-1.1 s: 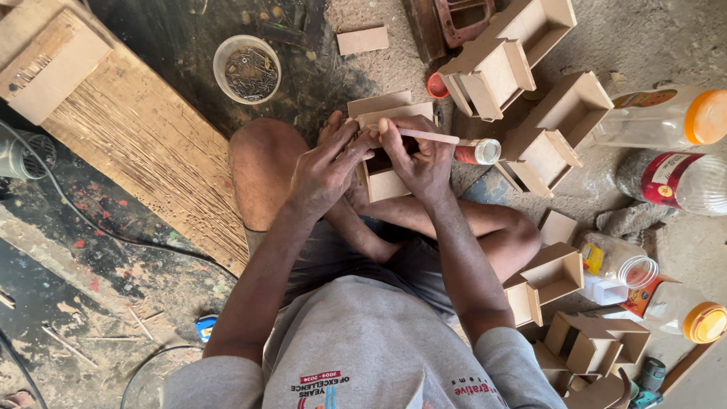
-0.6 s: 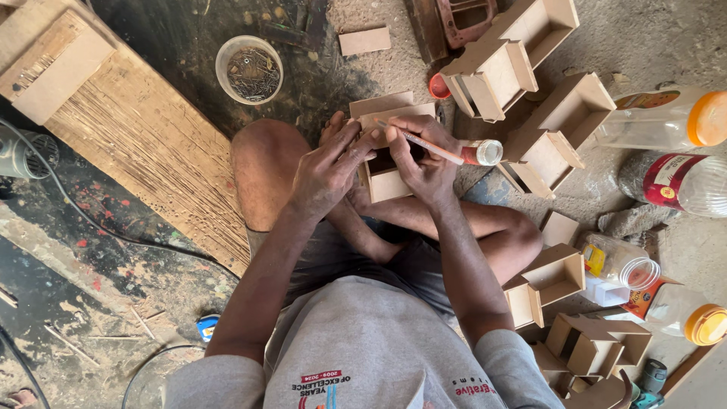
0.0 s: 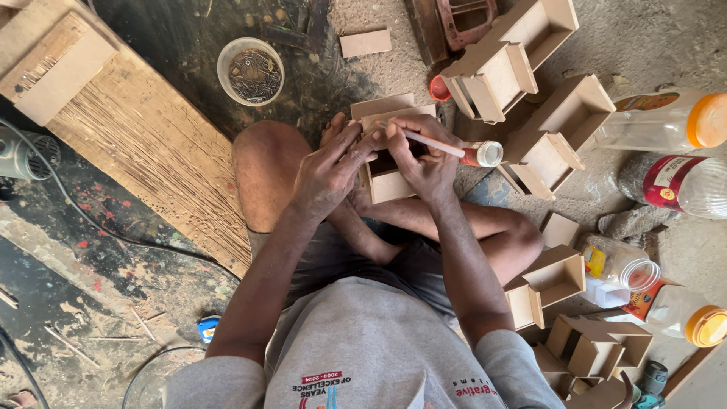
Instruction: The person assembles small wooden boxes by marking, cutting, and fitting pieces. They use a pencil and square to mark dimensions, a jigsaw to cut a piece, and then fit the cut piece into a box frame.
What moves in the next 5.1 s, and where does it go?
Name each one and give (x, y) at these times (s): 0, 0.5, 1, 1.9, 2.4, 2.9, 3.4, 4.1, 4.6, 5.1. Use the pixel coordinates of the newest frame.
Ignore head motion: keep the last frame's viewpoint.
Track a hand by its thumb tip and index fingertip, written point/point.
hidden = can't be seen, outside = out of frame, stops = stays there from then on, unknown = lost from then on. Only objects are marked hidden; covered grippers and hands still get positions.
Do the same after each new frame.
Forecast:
small wooden box frame: (394, 150) (395, 149) (394, 149) (395, 151) (391, 146) (387, 146) (383, 146) (378, 132) (383, 122) (386, 126)
pink pencil: (426, 140) (427, 139) (425, 142) (455, 153) (447, 150) (447, 154) (447, 157) (434, 159) (437, 154) (458, 174)
left hand: (369, 153)/(376, 133) (369, 153)/(376, 133) (370, 155)/(373, 135) (367, 151)/(373, 130) (360, 143)/(369, 119) (355, 136)/(338, 94) (357, 167)/(345, 99) (363, 117)/(361, 66) (369, 86)/(375, 55) (367, 89)/(375, 59)
right hand: (391, 130)/(398, 124) (392, 128)/(398, 123) (389, 133)/(394, 130) (434, 136)/(433, 111) (428, 133)/(429, 105) (425, 133)/(428, 110) (423, 136)/(429, 115) (413, 146)/(427, 129) (418, 139)/(431, 123) (457, 142)/(456, 122)

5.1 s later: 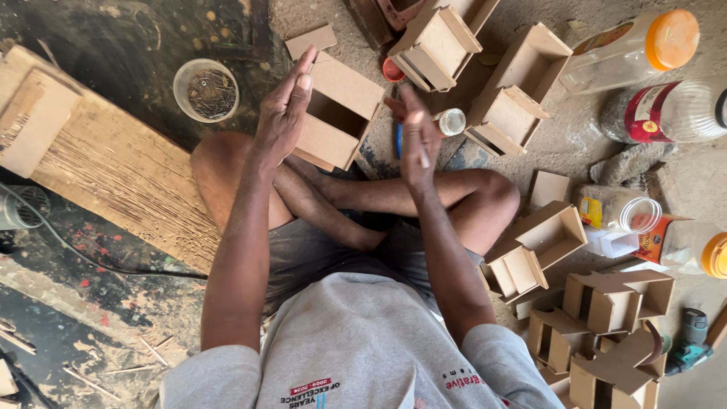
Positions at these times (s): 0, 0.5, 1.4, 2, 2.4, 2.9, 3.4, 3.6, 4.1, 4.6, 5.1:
pink pencil: (419, 145) (440, 104) (437, 101) (411, 127) (405, 131) (403, 132) (400, 133) (400, 132) (413, 129) (434, 121) (433, 112)
left hand: (306, 80)/(310, 51) (305, 86)/(310, 57) (309, 92)/(313, 63) (309, 93)/(313, 64) (308, 94)/(313, 65) (316, 98)/(308, 63) (357, 125)/(304, 62) stops
right hand: (410, 114)/(405, 95) (411, 102)/(407, 93) (408, 100)/(402, 89) (377, 138)/(390, 99) (375, 136)/(388, 103) (375, 134)/(384, 110) (373, 135)/(382, 110) (372, 136)/(382, 109) (390, 125)/(390, 106) (416, 103)/(413, 89) (400, 106)/(399, 96)

